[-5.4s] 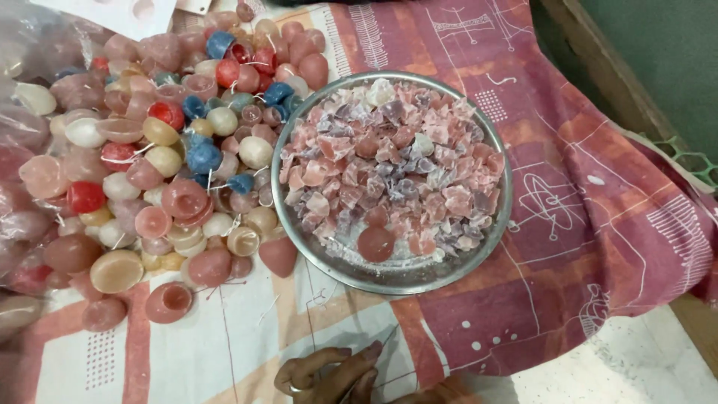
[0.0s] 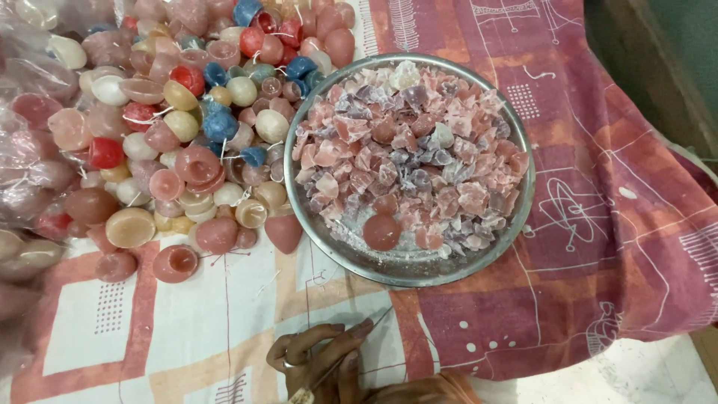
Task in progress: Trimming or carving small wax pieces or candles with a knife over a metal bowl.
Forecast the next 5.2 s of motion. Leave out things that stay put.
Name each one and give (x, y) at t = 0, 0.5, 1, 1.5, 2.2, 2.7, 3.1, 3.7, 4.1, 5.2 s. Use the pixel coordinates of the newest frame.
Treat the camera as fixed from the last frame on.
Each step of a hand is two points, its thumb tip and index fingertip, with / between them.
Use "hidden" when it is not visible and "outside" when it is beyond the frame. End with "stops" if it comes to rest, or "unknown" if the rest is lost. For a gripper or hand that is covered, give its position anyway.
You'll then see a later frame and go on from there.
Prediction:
knife with pale handle: (331, 368) (318, 376) (348, 279) (689, 255) (632, 261) (544, 245) (532, 250) (488, 218) (479, 185) (484, 196)
left hand: (353, 346)/(357, 330) (354, 344)/(358, 325) (417, 311)/(422, 298) (493, 283)/(497, 251) (389, 258)/(401, 214) (382, 257)/(396, 217) (382, 257)/(394, 223) (378, 255)/(388, 219) (383, 255)/(386, 217) (384, 252)/(382, 217)

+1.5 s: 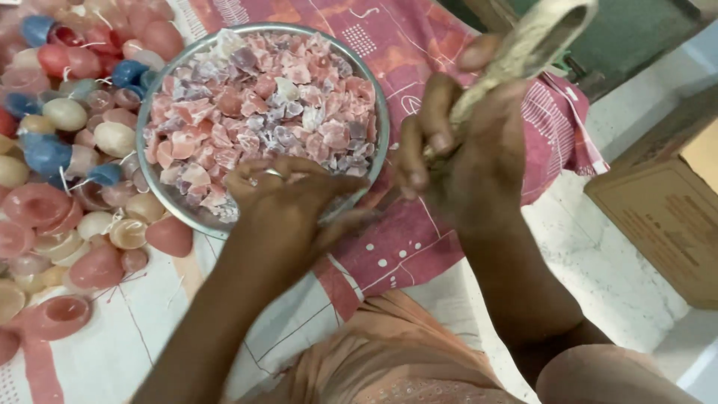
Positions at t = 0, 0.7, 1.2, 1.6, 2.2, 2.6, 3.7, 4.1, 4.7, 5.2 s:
knife with pale handle: (466, 118) (456, 146) (390, 163) (380, 171) (340, 159) (320, 132) (330, 141) (308, 155) (371, 156) (374, 155)
left hand: (362, 216)/(356, 185) (281, 236)/(273, 190) (278, 239)/(273, 195) (279, 239)/(275, 202) (277, 239)/(270, 200) (278, 237)/(266, 200) (280, 234)/(261, 201) (283, 231)/(266, 200) (284, 231)/(263, 194) (281, 229)/(268, 190)
right hand: (523, 86)/(455, 83) (514, 106)/(451, 126) (444, 135)/(393, 162) (448, 165)/(372, 170) (431, 145)/(324, 164) (375, 100)/(330, 125) (419, 110)/(328, 133) (376, 124)/(314, 145) (446, 153)/(376, 155) (464, 160)/(384, 147)

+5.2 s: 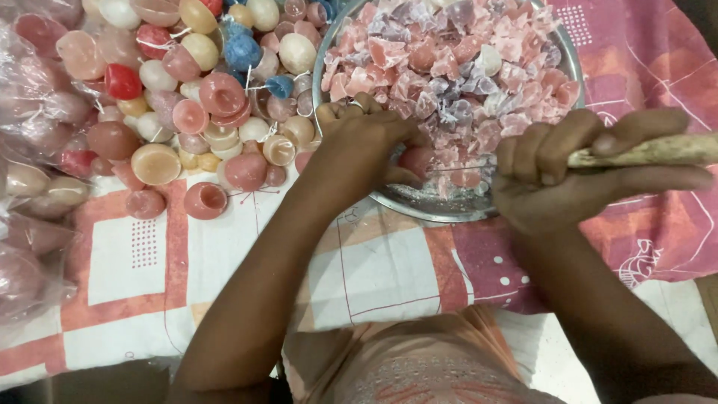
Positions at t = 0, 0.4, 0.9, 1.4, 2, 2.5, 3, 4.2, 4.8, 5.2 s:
knife with pale handle: (578, 159) (538, 119) (590, 152) (626, 126) (625, 138) (566, 143) (521, 130) (473, 106) (603, 128) (645, 101)
left hand: (417, 187)/(422, 144) (408, 185)/(422, 142) (414, 183)/(419, 140) (411, 188)/(428, 138) (409, 178)/(430, 140) (400, 180)/(419, 142) (401, 183)/(418, 149) (398, 184)/(413, 145) (408, 183)/(403, 144) (400, 187)/(426, 144)
right hand: (699, 212)/(604, 158) (649, 133)/(537, 126) outside/(618, 135) (710, 152)/(614, 159) outside/(653, 126) (681, 180)/(574, 143) (641, 111)/(532, 113) (531, 106)/(464, 121) (702, 122)/(627, 104) outside/(642, 120)

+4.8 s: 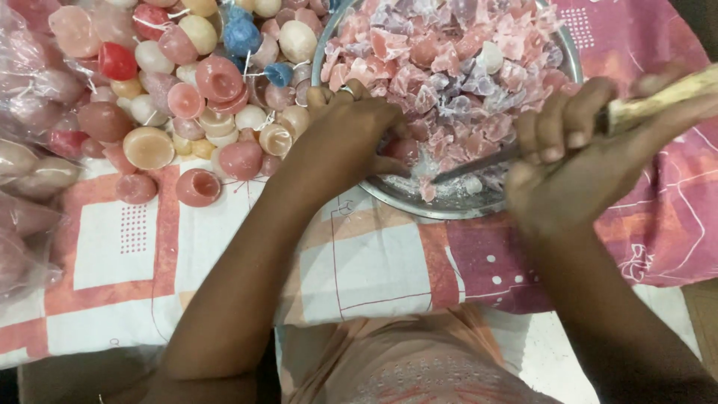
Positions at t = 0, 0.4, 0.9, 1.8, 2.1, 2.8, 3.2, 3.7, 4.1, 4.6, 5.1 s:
knife with pale handle: (595, 123) (637, 98) (635, 100) (524, 133) (503, 123) (482, 124) (537, 126) (636, 58) (585, 125) (533, 153) (495, 127)
left hand: (401, 176)/(397, 136) (394, 180)/(420, 136) (397, 174)/(416, 134) (395, 176)/(402, 147) (396, 175)/(396, 154) (399, 180)/(397, 153) (404, 182)/(394, 148) (396, 179)/(413, 139) (398, 182)/(409, 143) (398, 182)/(402, 146) (400, 175)/(397, 150)
right hand: (691, 119)/(619, 99) outside/(634, 118) outside/(639, 126) (613, 163)/(521, 129) (568, 140)/(489, 121) (498, 141)/(453, 136) (639, 102)/(556, 103) (717, 64)/(625, 55) (692, 150)/(595, 103) (615, 183)/(516, 153) (543, 149)/(477, 122)

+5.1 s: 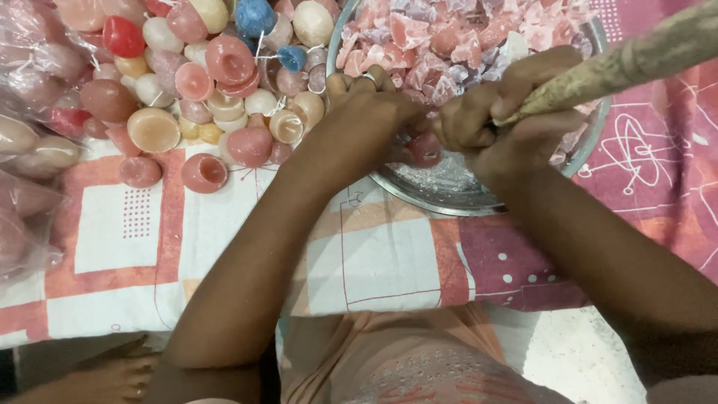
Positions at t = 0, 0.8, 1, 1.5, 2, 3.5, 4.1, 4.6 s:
knife with pale handle: (527, 105) (505, 88) (503, 92) (500, 67) (600, 67) (677, 80) (661, 107) (628, 142)
round pink wax candle: (423, 149) (422, 148) (422, 148) (428, 148) (423, 141) (424, 116) (426, 156) (438, 172)
left hand: (419, 159)/(417, 133) (411, 164)/(427, 123) (411, 167)/(430, 130) (416, 173)/(438, 136) (431, 172)/(435, 123) (459, 121)/(443, 93) (423, 180)/(444, 142) (421, 190)/(431, 143)
right hand: (580, 127)/(507, 101) (542, 106)/(484, 91) (550, 98)/(488, 97) (548, 35)/(495, 50) (664, 66)/(593, 64) outside outside/(677, 95) outside/(593, 173)

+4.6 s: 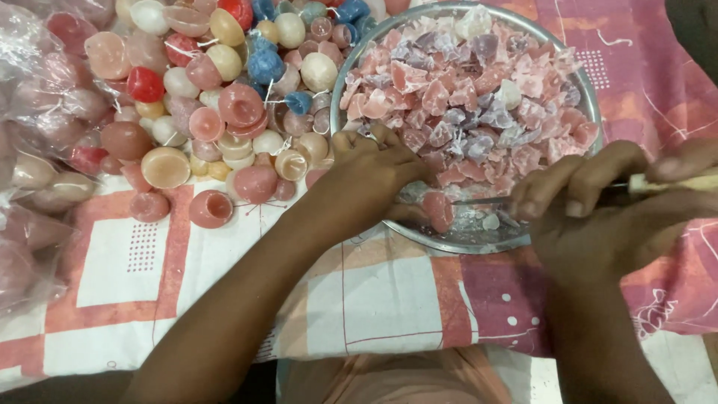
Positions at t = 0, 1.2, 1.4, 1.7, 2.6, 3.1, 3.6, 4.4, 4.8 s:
knife with pale handle: (617, 189) (579, 58) (545, 106) (593, 144) (635, 178) (606, 214) (579, 213) (579, 168) (605, 200)
round pink wax candle: (436, 210) hidden hidden hidden (428, 195) (434, 200) (432, 200) (430, 204) (437, 203)
left hand: (421, 226)/(430, 182) (620, 123)/(652, 79) (630, 109)/(643, 88) (552, 177)/(569, 110) (425, 211)/(412, 176) (438, 226)/(436, 175) (440, 223)/(442, 177) (516, 168)/(535, 119) (424, 226)/(453, 192)
right hand: (707, 217)/(586, 216) (468, 168)/(462, 154) (471, 183)/(463, 168) (521, 171)/(518, 154) (704, 205)/(666, 188) (661, 229)/(626, 205) (597, 206)/(582, 195) (558, 158)/(570, 149) (631, 179)/(593, 183)

